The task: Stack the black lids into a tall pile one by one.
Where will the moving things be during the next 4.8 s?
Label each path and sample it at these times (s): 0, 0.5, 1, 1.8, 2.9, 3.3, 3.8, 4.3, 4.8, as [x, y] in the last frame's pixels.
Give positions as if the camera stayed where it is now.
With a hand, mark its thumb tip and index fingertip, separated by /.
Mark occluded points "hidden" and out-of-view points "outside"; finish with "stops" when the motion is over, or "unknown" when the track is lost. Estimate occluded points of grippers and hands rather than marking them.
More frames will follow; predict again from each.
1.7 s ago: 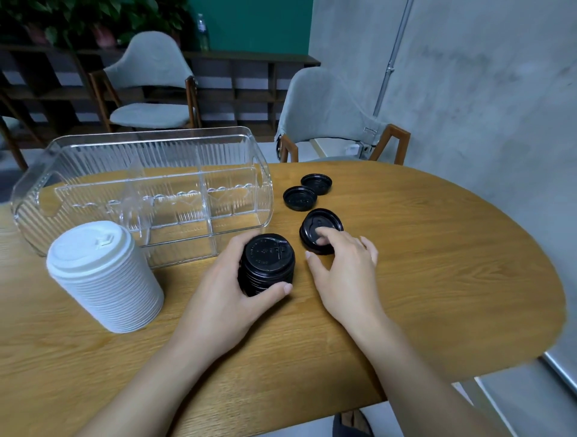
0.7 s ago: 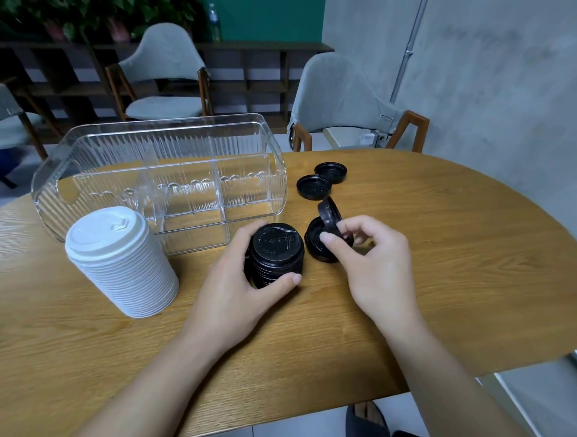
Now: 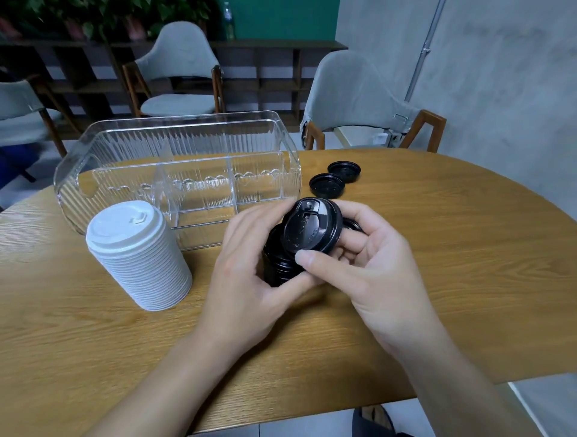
black plastic cup lid: [312, 225] [303, 239] [293, 238] [290, 244] [288, 243] [288, 243] [288, 243] [288, 243] hidden
black plastic cup lid: [352, 228] [352, 228] [352, 228] [352, 228] [334, 236] [333, 237] [337, 215] [302, 230] [271, 255]
left hand: [321, 261]/[291, 205] [298, 269]/[282, 198] [310, 280]/[273, 212] [307, 283]/[273, 219] [302, 269]/[283, 223] [302, 269]/[283, 223] [300, 269]/[283, 222] [306, 271]/[280, 207] [297, 262]/[276, 217]
right hand: [304, 260]/[321, 212] [305, 270]/[318, 195] [290, 255]/[303, 213] [279, 262]/[297, 218] [333, 260]/[332, 254] [317, 258]/[335, 264] [356, 219]/[349, 224] [312, 253]/[328, 200] [303, 254]/[311, 220]

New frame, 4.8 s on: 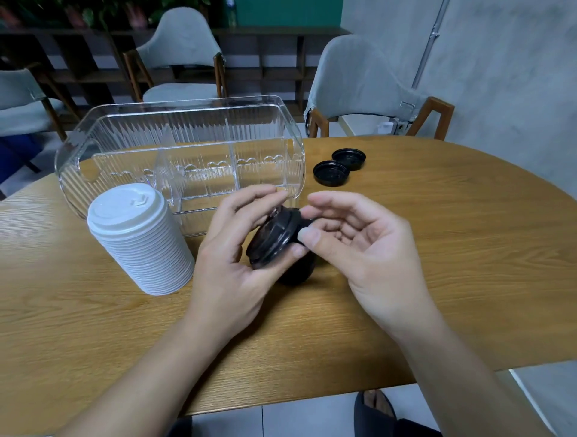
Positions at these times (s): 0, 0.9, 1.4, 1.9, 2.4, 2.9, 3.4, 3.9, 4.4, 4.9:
black plastic cup lid: [274, 236] [290, 230] [293, 222] [290, 228] [291, 228] [287, 226] [287, 226] [287, 226] hidden hidden
black plastic cup lid: [335, 236] [335, 236] [335, 236] [335, 236] [335, 236] [331, 223] [331, 227] [337, 192] [294, 214] [297, 223]
left hand: [301, 245]/[279, 200] [298, 245]/[272, 188] [311, 264]/[281, 201] [309, 268]/[284, 208] [307, 265]/[286, 209] [307, 256]/[283, 206] [304, 254]/[282, 206] [305, 246]/[279, 198] [313, 258]/[271, 187] [303, 256]/[274, 189]
right hand: [307, 236]/[315, 203] [301, 253]/[310, 199] [298, 243]/[308, 202] [291, 248]/[298, 204] [283, 250]/[302, 198] [325, 245]/[326, 238] [318, 247]/[335, 249] [346, 205]/[344, 211] [307, 233]/[318, 186] [299, 255]/[314, 188]

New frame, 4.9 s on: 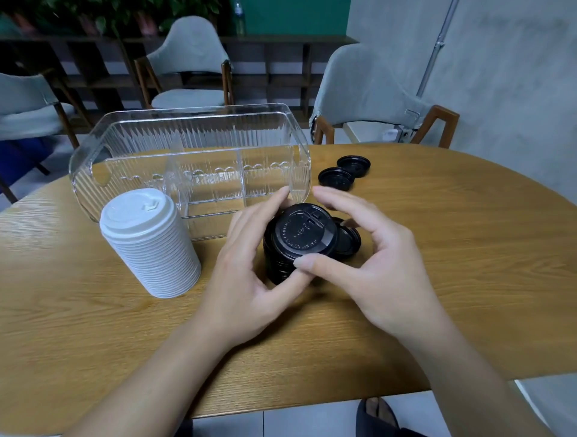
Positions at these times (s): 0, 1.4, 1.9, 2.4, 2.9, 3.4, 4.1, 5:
black plastic cup lid: [305, 231] [296, 238] [291, 234] [291, 234] [291, 234] [291, 234] [291, 234] hidden
black plastic cup lid: [347, 239] [347, 239] [339, 236] [332, 236] [341, 221] [324, 207] [302, 222] [290, 234]
left hand: [309, 262]/[281, 196] [312, 273]/[289, 211] [310, 262]/[293, 214] [303, 254]/[285, 211] [302, 255]/[284, 210] [311, 254]/[288, 197] [301, 250]/[283, 198] [312, 275]/[281, 206]
right hand: [305, 262]/[320, 196] [284, 257]/[304, 206] [331, 245]/[334, 228] [328, 257]/[334, 257] [342, 230]/[342, 237] [351, 213]/[337, 211] [306, 245]/[328, 191] [297, 253]/[298, 208]

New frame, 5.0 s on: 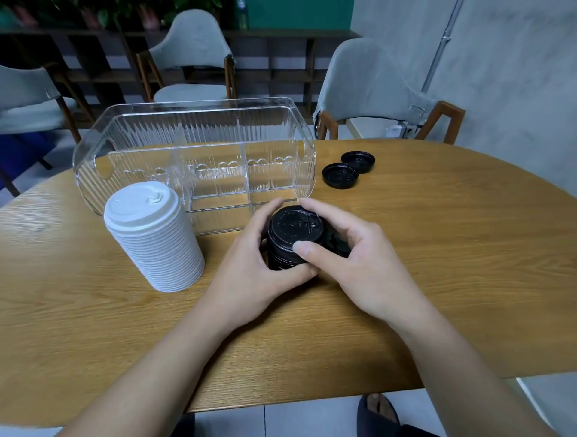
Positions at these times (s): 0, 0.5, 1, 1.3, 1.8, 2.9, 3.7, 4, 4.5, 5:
black plastic cup lid: [339, 243] [339, 243] [347, 237] [343, 237] [336, 218] [301, 214] [290, 224] [290, 226] [291, 224] [287, 217]
left hand: [317, 270]/[285, 201] [318, 268]/[285, 198] [318, 261]/[293, 199] [307, 244]/[286, 200] [307, 246]/[285, 200] [299, 244]/[280, 184] [308, 260]/[289, 209] [309, 265]/[292, 210] [311, 260]/[287, 210] [313, 241]/[286, 198]
right hand: [302, 248]/[303, 203] [298, 251]/[308, 204] [332, 246]/[338, 229] [330, 253]/[333, 240] [343, 228]/[343, 231] [295, 248]/[312, 183] [289, 245]/[299, 202] [292, 249]/[299, 202] [286, 248]/[307, 195] [320, 225]/[324, 198]

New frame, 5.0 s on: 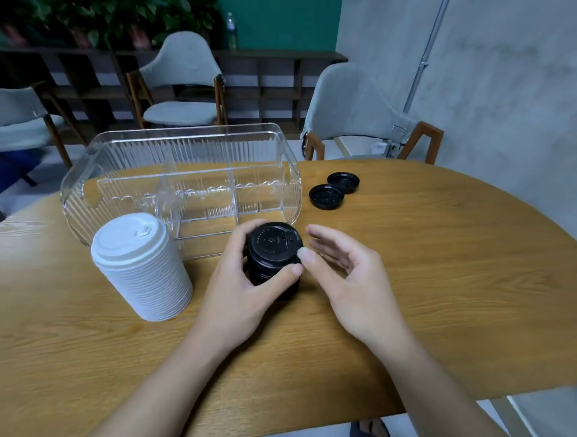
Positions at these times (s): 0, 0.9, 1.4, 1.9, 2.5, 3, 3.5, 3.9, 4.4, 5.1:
black plastic cup lid: [326, 196] [319, 196] [315, 239] [317, 267] [318, 270] [342, 248] [294, 255] [281, 257] [275, 264] [272, 270]
black plastic cup lid: [343, 182] [342, 176] [343, 214] [351, 240] [354, 243] stops
left hand: [299, 268]/[272, 226] [305, 267]/[277, 218] [297, 270]/[269, 222] [289, 276]/[263, 229] [291, 280]/[266, 230] [310, 302]/[282, 228] [310, 284]/[278, 221] [290, 274]/[264, 226] [302, 295]/[276, 238] [308, 298]/[273, 234]
right hand: [305, 253]/[309, 225] [318, 186]/[325, 184] [318, 229]/[322, 219] [328, 269]/[327, 254] [327, 268]/[326, 274] [372, 231]/[362, 228] [332, 229]/[313, 228] [276, 283]/[295, 222] [277, 280]/[287, 228] [283, 277]/[294, 225]

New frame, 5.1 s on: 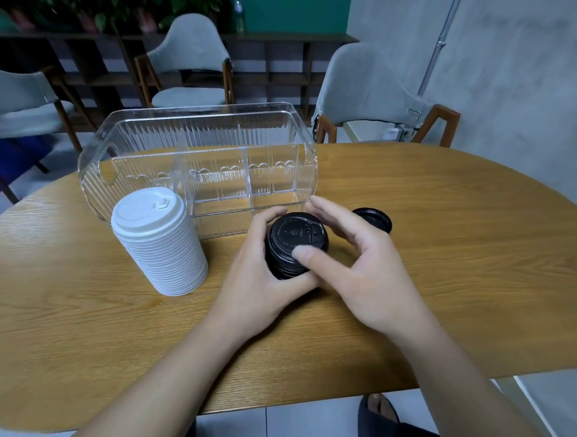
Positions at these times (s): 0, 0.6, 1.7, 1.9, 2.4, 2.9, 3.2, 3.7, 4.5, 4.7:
black plastic cup lid: [298, 236] [271, 227] [271, 227] [271, 227] [271, 227] [271, 227] [271, 227] [271, 227] hidden hidden
black plastic cup lid: [372, 221] [367, 224] [346, 200] [325, 208] [307, 214] [320, 229] [306, 231] [309, 212] [292, 228] [292, 228]
left hand: [326, 274]/[290, 210] [318, 262]/[278, 204] [321, 257]/[281, 191] [332, 266]/[290, 190] [319, 251]/[284, 195] [333, 268]/[292, 190] [324, 261]/[286, 204] [317, 257]/[269, 195] [309, 263]/[289, 218] [308, 263]/[289, 219]
right hand: [302, 251]/[312, 201] [355, 239]/[360, 225] [380, 206]/[364, 204] [363, 212]/[344, 214] [345, 218]/[331, 210] [344, 219]/[327, 199] [303, 242]/[329, 188] [301, 232]/[331, 180] [299, 253]/[293, 210] [294, 255]/[296, 208]

